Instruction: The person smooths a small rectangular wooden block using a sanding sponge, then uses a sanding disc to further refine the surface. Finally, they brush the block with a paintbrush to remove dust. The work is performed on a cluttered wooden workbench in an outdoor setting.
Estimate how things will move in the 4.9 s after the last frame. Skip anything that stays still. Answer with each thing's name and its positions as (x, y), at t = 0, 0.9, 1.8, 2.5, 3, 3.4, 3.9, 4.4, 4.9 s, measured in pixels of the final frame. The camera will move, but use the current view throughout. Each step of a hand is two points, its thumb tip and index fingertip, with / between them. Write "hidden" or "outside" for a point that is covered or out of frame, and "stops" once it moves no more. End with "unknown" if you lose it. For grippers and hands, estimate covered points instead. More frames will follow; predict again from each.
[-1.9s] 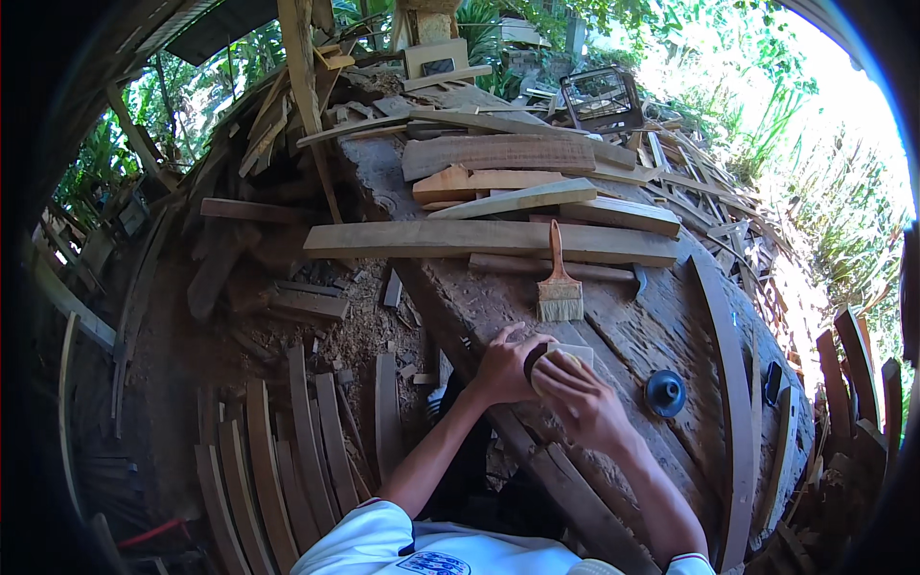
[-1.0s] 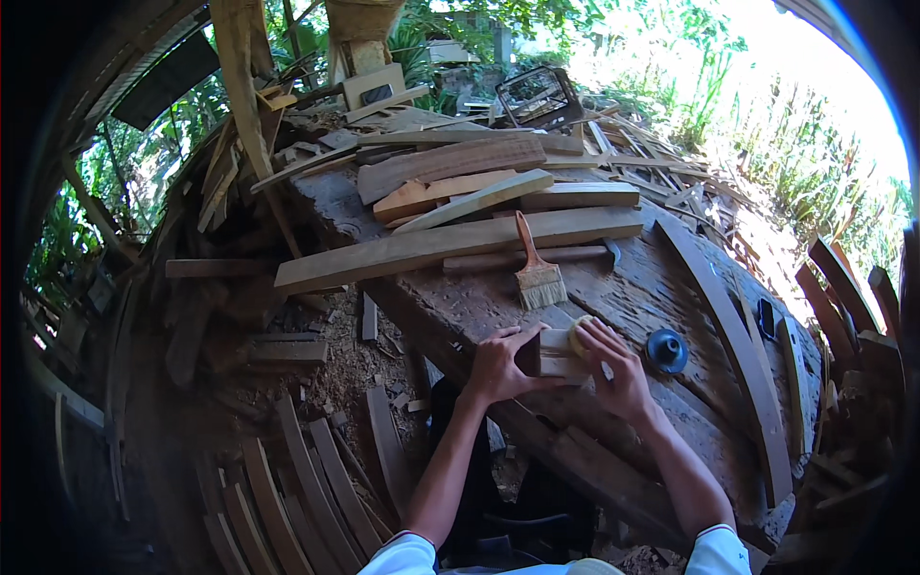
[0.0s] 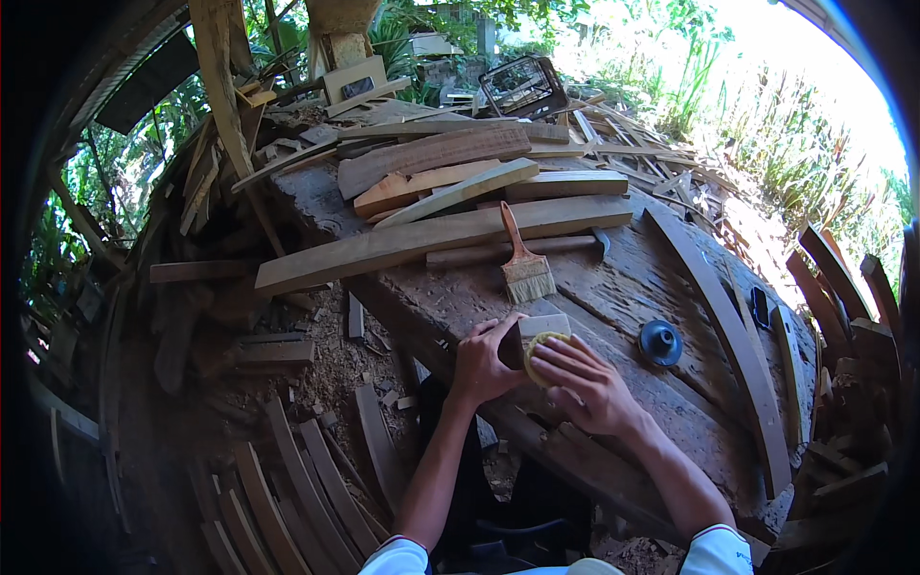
small rectangular wooden block: (540, 338) (547, 357) (548, 343) (535, 343) (539, 343) (533, 349) (548, 365) (546, 367) (528, 362)
round yellow sanding sponge: (546, 358) (539, 361) (547, 351) (561, 336) (568, 326) (565, 335) (566, 338) (552, 340) (539, 355)
left hand: (545, 370)/(516, 314) (551, 399)/(537, 327) (548, 381)/(524, 323) (546, 374)/(512, 320) (545, 376)/(514, 319) (543, 378)/(512, 323) (544, 395)/(532, 336) stops
right hand: (552, 393)/(537, 361) (555, 384)/(536, 361) (545, 391)/(535, 358) (552, 379)/(541, 345) (556, 372)/(550, 338) (555, 373)/(551, 338) (563, 357)/(558, 327) (549, 374)/(550, 333) (538, 394)/(534, 351)

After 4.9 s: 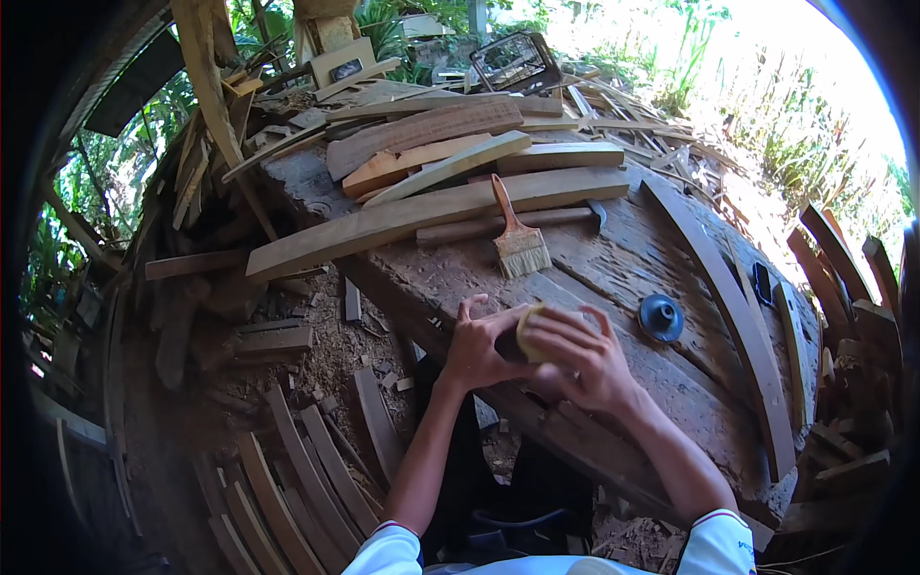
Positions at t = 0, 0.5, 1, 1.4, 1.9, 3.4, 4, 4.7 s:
small rectangular wooden block: (526, 339) (544, 323) (534, 342) (538, 337) (545, 326) (526, 310) (533, 329) (542, 317)
round yellow sanding sponge: (536, 332) (530, 341) (548, 313) (552, 318) (538, 339) (557, 306) (549, 320) (525, 343)
left hand: (543, 371)/(529, 309) (543, 367)/(522, 307) (541, 372)/(522, 304) (541, 370)/(521, 301) (539, 370)/(520, 302) (534, 346)/(498, 285) (534, 362)/(514, 297) (536, 362)/(512, 297)
right hand: (536, 373)/(531, 329) (533, 385)/(523, 338) (529, 382)/(527, 323) (547, 364)/(540, 317) (545, 376)/(533, 337) (548, 366)/(546, 312) (538, 386)/(531, 336) (524, 401)/(511, 364)

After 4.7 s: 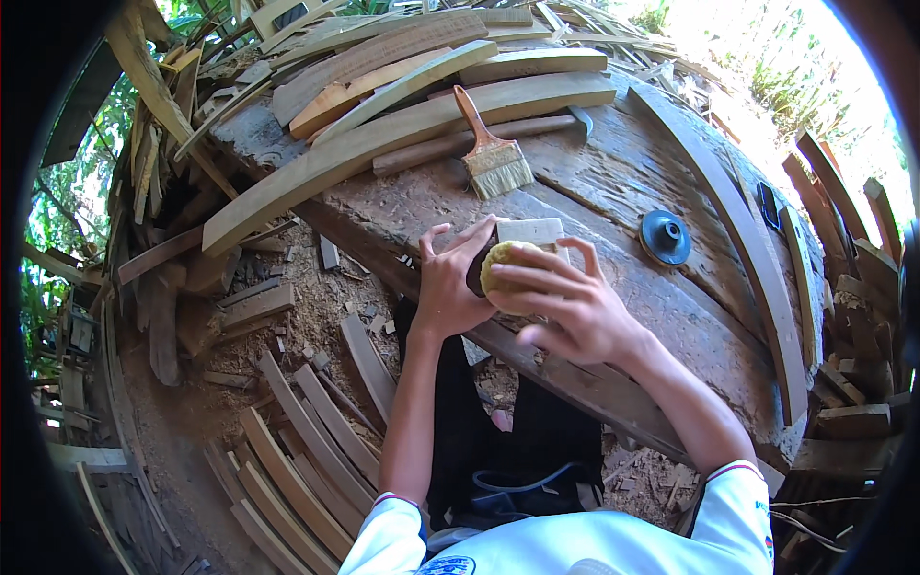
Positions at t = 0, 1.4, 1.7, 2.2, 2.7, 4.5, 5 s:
round yellow sanding sponge: (510, 275) (592, 220) stops
dark blue sanding disc: (664, 237) (665, 238) (656, 201) (561, 249) (594, 291) (587, 272) (592, 262)
left hand: (526, 293)/(491, 221) (510, 272)/(499, 216) (510, 280)/(506, 227) (579, 290)/(557, 191) (616, 281)/(606, 254) (609, 283)/(601, 253) (624, 288)/(614, 263)
right hand: (516, 343)/(496, 300) (671, 231)/(674, 211) (665, 210)/(661, 185) (564, 300)/(583, 185) (576, 301)/(567, 263) (569, 314)/(561, 282) (572, 309)/(569, 271)

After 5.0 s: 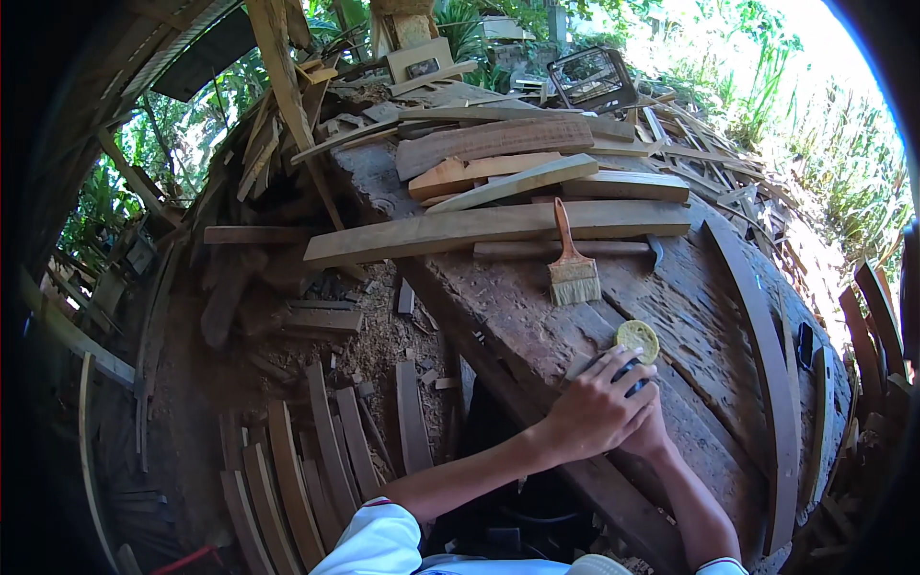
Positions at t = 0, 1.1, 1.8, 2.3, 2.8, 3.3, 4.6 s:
dark blue sanding disc: (622, 378) (608, 373) (610, 363) (597, 360) (589, 372) (591, 369) (598, 352)
left hand: (645, 405)/(642, 382) (634, 388)/(627, 376) (634, 383)/(627, 371) (629, 396)/(636, 357) (404, 509)/(405, 511) (419, 495)/(421, 495) (618, 376)/(626, 339)
right hand: (600, 412)/(607, 380) (597, 409)/(605, 377) (596, 409)/(603, 369) (600, 403)/(607, 366) (593, 405)/(603, 371) (594, 402)/(605, 370) (596, 400)/(604, 360)

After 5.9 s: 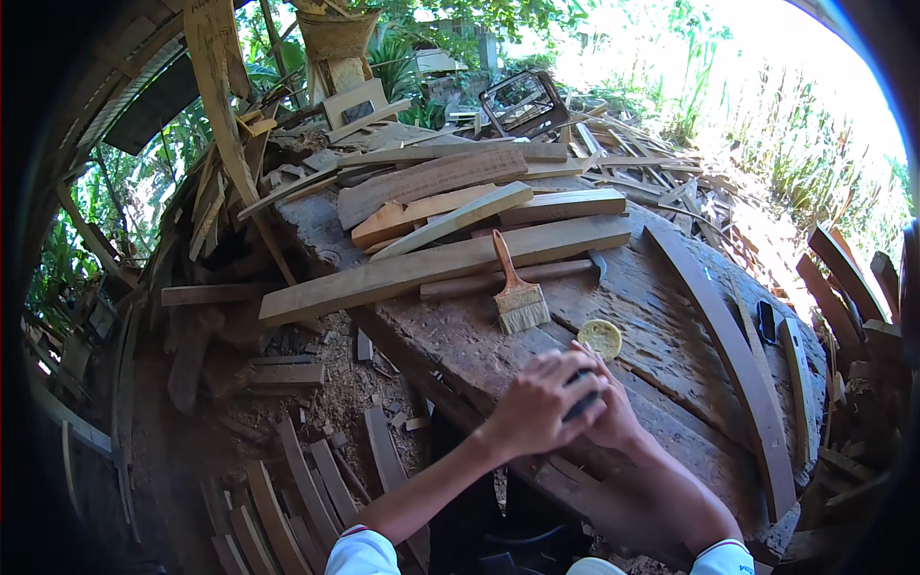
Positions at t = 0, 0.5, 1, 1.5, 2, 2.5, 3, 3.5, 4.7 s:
dark blue sanding disc: (575, 392) (558, 373) (550, 369) (590, 396) (581, 384) (571, 380) (550, 361) (565, 367) (585, 389)
left hand: (599, 404)/(595, 378) (579, 383)/(578, 366) (576, 375)/(571, 355) (613, 405)/(610, 384) (603, 400)/(599, 377) (594, 388)/(591, 369) (574, 368)/(566, 351) (591, 372)/(583, 357) (612, 399)/(604, 379)
right hand: (564, 414)/(566, 365) (558, 421)/(559, 389) (557, 420)/(553, 386) (573, 414)/(575, 381) (573, 410)/(569, 384) (561, 412)/(557, 381) (565, 405)/(560, 379) (567, 411)/(566, 380) (574, 411)/(569, 385)

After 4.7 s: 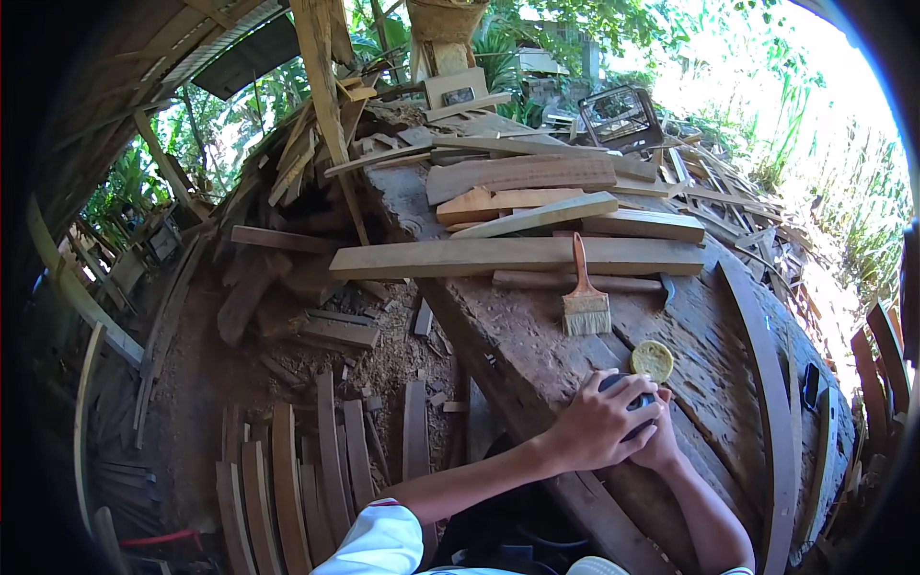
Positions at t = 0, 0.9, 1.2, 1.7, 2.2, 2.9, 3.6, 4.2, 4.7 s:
small rectangular wooden block: hidden (622, 398) (614, 396) (592, 395) hidden hidden (627, 416) hidden hidden
dark blue sanding disc: (628, 404) (596, 360) (585, 356) (628, 409) (613, 386) (622, 406) (604, 390) (612, 392) (611, 390)
left hand: (650, 420)/(648, 398) (626, 382)/(623, 367) (616, 379)/(612, 362) (653, 433)/(656, 409) (638, 412)/(638, 391) (649, 433)/(652, 415) (631, 404)/(634, 390) (644, 413)/(644, 398) (640, 418)/(641, 400)

